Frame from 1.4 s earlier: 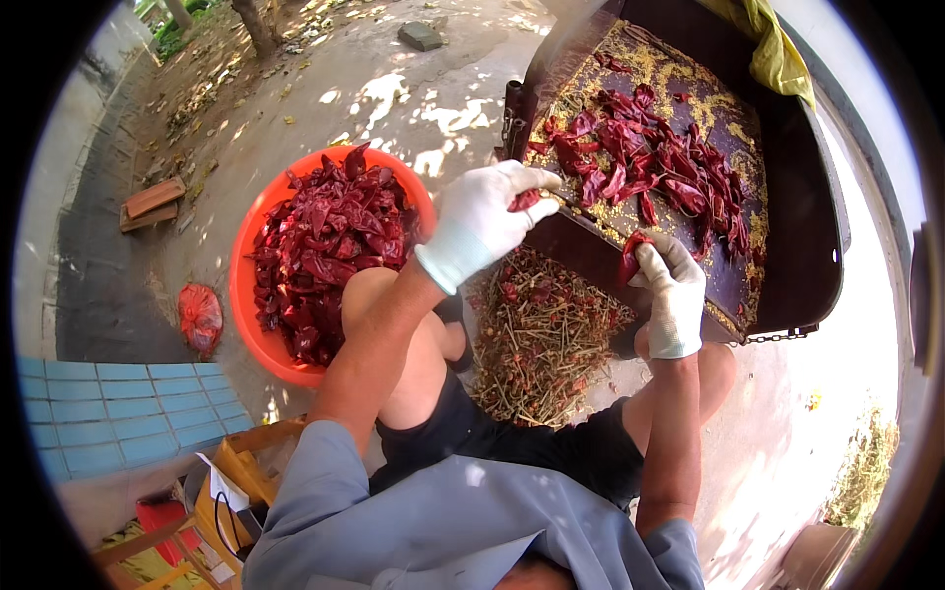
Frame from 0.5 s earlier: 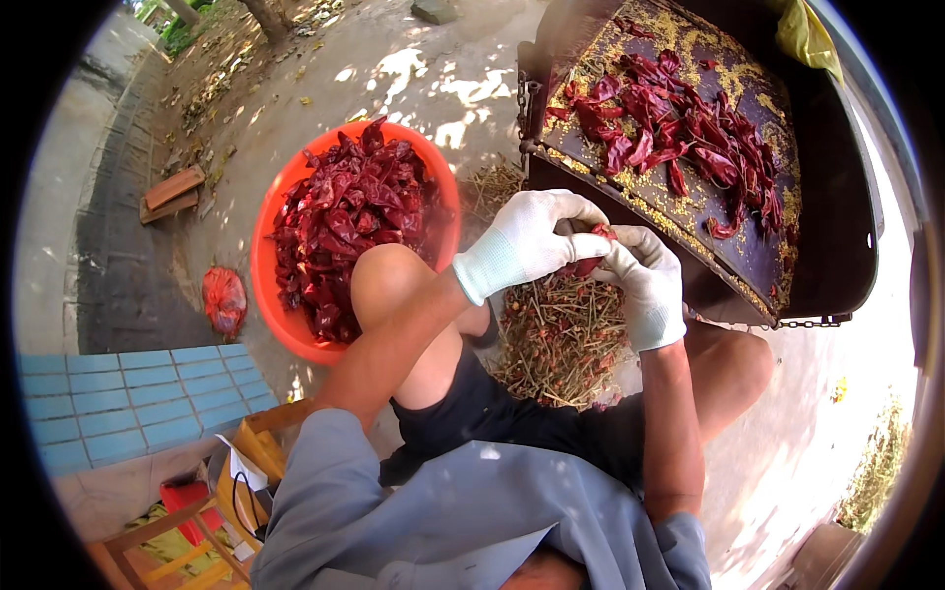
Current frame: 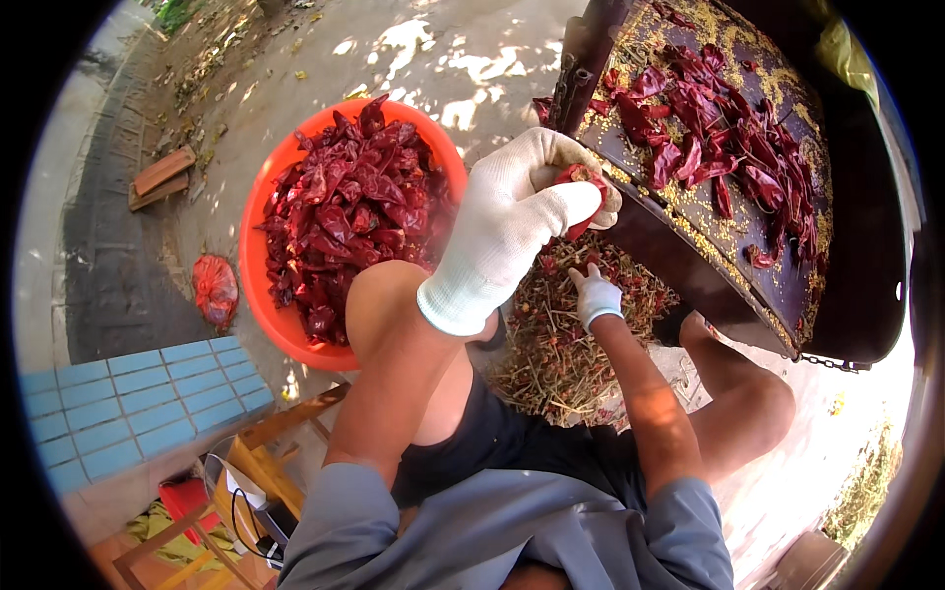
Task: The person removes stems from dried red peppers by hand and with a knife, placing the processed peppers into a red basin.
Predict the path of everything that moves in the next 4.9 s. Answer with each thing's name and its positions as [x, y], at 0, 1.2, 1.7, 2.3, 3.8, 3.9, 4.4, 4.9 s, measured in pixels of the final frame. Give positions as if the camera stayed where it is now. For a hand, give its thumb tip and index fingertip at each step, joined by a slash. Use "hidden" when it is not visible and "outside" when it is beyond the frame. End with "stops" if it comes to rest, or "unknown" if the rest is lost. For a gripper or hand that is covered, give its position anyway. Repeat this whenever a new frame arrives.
handful of dried red peppers: [579, 199] [640, 294] [638, 278] [633, 251] [636, 307] stops
left hand: [578, 194]/[594, 170] [640, 310]/[646, 277] [614, 338]/[611, 318] [628, 243]/[634, 244] [646, 327]/[645, 300] [646, 325]/[644, 302] [619, 343]/[622, 335] [614, 336]/[612, 330]
right hand: [590, 300]/[576, 271] [669, 313]/[670, 283] [631, 353]/[646, 332] [639, 328]/[636, 314] [638, 342]/[651, 335] [639, 344]/[651, 337] [642, 341]/[646, 346] [638, 329]/[639, 329]

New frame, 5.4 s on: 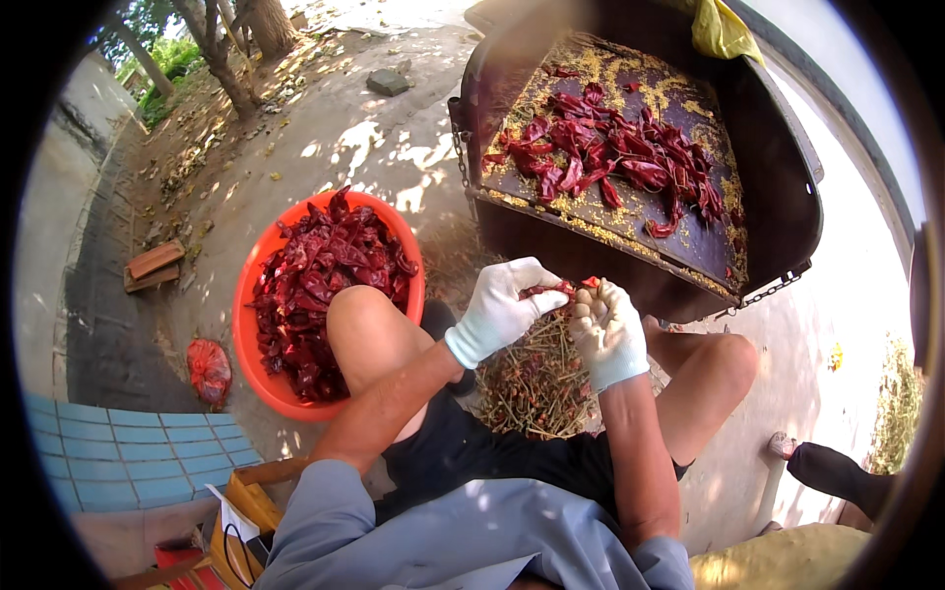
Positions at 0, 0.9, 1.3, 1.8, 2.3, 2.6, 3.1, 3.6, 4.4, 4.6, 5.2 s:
handful of dried red peppers: [558, 291] [436, 267] [489, 290] [529, 319] [536, 338] [540, 349] [644, 210] [595, 277] [621, 285] [610, 288] [602, 290]
left hand: [559, 294]/[555, 289] [450, 277]/[443, 257] [512, 304]/[511, 258] [509, 337]/[526, 274] [530, 321]/[511, 251] [524, 333]/[505, 253] [513, 293]/[520, 262] [557, 295]/[565, 272] [556, 328]/[553, 318] [548, 329]/[544, 322] [534, 319]/[537, 309]
right hand: [609, 280]/[600, 282] [537, 300]/[536, 271] [550, 283]/[537, 266] [517, 325]/[519, 309] [519, 333]/[510, 313] [504, 354]/[509, 326] [641, 203]/[639, 200] [600, 279]/[590, 249] [588, 328]/[575, 309] [582, 334]/[569, 320] [553, 325]/[554, 309]

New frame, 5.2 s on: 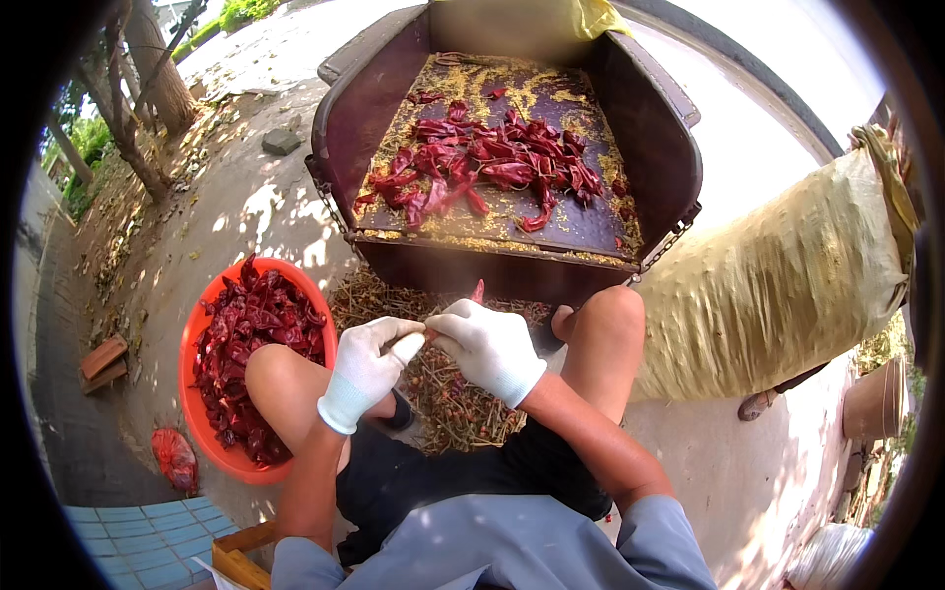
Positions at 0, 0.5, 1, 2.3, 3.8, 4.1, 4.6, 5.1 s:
handful of dried red peppers: [477, 296] [482, 305] [448, 345] [458, 355] [450, 360] [443, 369] [443, 332] [462, 315]
left hand: [417, 340]/[420, 330] [430, 354]/[430, 350] [433, 330]/[437, 332] [440, 359]/[438, 343] [428, 351]/[431, 348] [421, 350]/[426, 352] [427, 325]/[428, 319] [437, 300]/[449, 298]
right hand: [437, 341]/[433, 325] [450, 354]/[443, 340] [451, 332]/[441, 327] [451, 351]/[456, 353] [443, 345]/[445, 351] [438, 343]/[435, 349] [443, 333]/[446, 326] [466, 312]/[460, 307]

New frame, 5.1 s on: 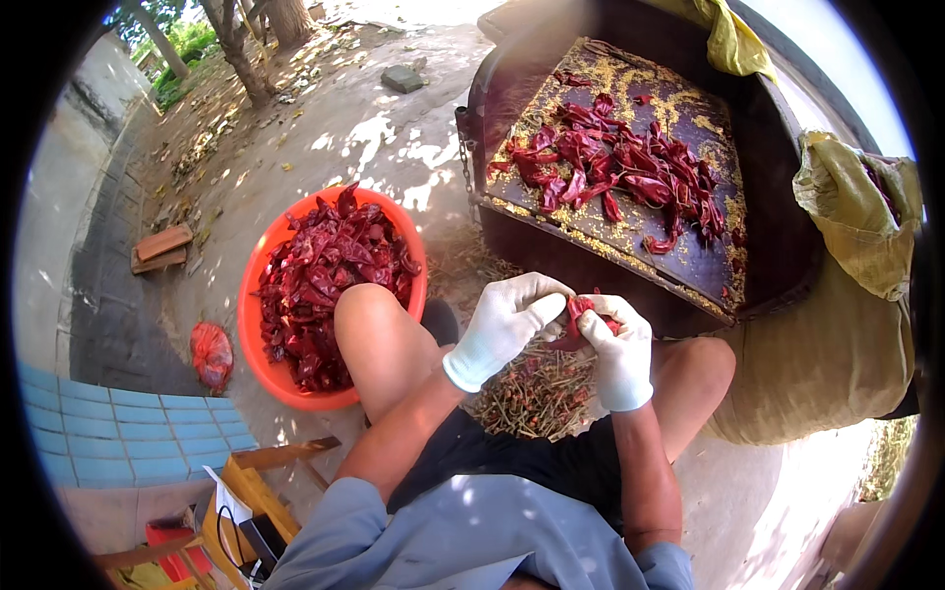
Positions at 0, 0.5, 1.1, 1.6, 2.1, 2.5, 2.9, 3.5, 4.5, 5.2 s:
handful of dried red peppers: [577, 319] [625, 298] [621, 296] [570, 323] [575, 326] [617, 301] [612, 309] [572, 332] [560, 314] [537, 310]
left hand: [561, 297]/[570, 298] [557, 308]/[563, 301] [557, 314]/[562, 310] [548, 308]/[554, 304] [550, 311]/[556, 306] [556, 303]/[566, 295] [590, 311]/[596, 292] [557, 311]/[564, 310] [534, 310]/[554, 287] [546, 319]/[545, 310]
right hand: [581, 316]/[576, 308] [579, 321]/[576, 316] [579, 323]/[577, 320] [568, 326]/[570, 314] [575, 327]/[577, 316] [620, 302]/[617, 295] [612, 321]/[614, 300] [581, 330]/[576, 321] [582, 324]/[577, 306] [579, 316]/[564, 277]

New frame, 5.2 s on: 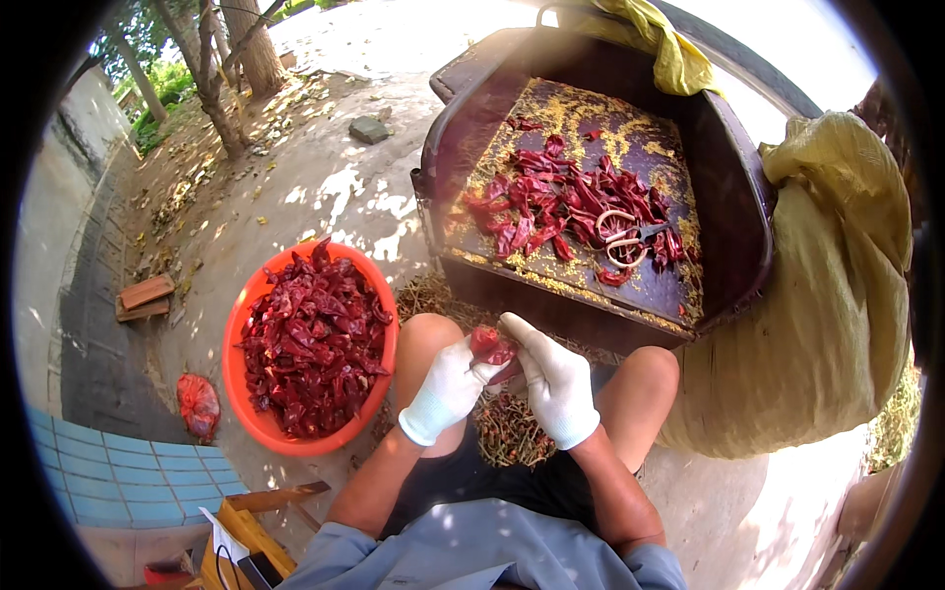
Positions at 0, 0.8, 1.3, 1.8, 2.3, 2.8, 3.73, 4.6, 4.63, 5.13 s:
long dried red pepper: hidden [504, 227] [508, 231] [513, 236] [518, 242] [505, 306] [481, 267] [488, 276] stops
left hand: [500, 357]/[501, 349] [490, 258]/[492, 238] [509, 238]/[510, 227] [507, 232]/[504, 221] [515, 251]/[503, 234] [521, 290]/[514, 288] [486, 241]/[499, 234] [491, 263]/[501, 241] stops
right hand: [529, 352]/[512, 318] [527, 250]/[512, 228] [525, 242]/[524, 225] [544, 228]/[548, 227] [526, 258]/[531, 240] [524, 276]/[525, 264] [615, 242]/[616, 221] [615, 251]/[611, 241] [615, 252]/[611, 242] [643, 231]/[638, 224]

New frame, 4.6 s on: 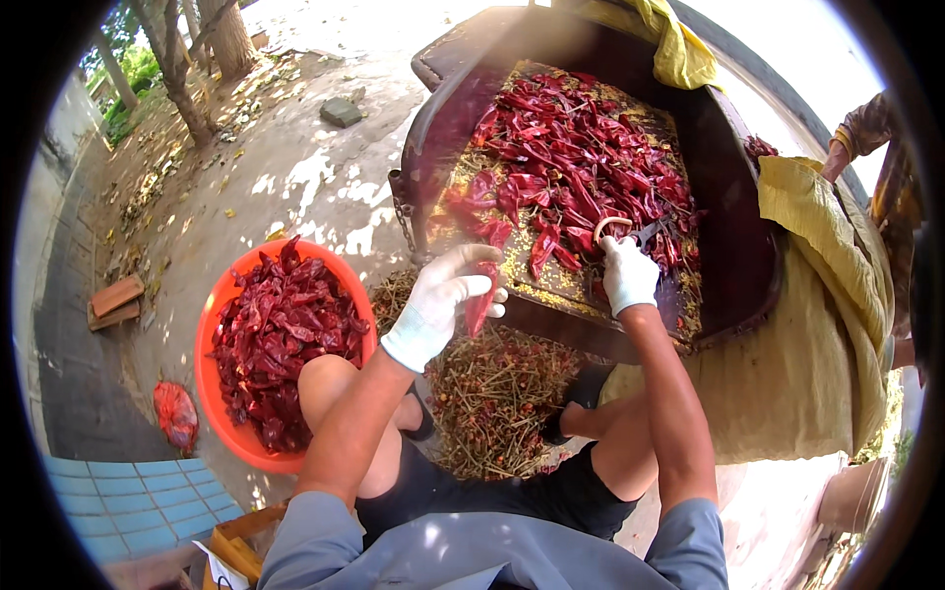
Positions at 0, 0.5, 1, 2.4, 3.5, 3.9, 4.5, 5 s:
long dried red pepper: [480, 296] [481, 297] [483, 300] [472, 288] [522, 284] [495, 295] [497, 299] [460, 285]
scissors with beige loop handles: [622, 236] [638, 258] [677, 247] [580, 267] stops
left hand: [485, 283]/[495, 255] [486, 283]/[495, 258] [489, 284]/[500, 258] [475, 267]/[484, 241] [525, 300]/[533, 254] [509, 306]/[500, 289] [511, 310]/[499, 301] [476, 280]/[475, 285]
right hand: [612, 258]/[608, 247] [645, 239]/[640, 231] [687, 239]/[675, 243] [586, 286]/[585, 272] [540, 259]/[537, 274] [518, 295]/[510, 277] [511, 285]/[509, 287] [578, 204]/[572, 197]

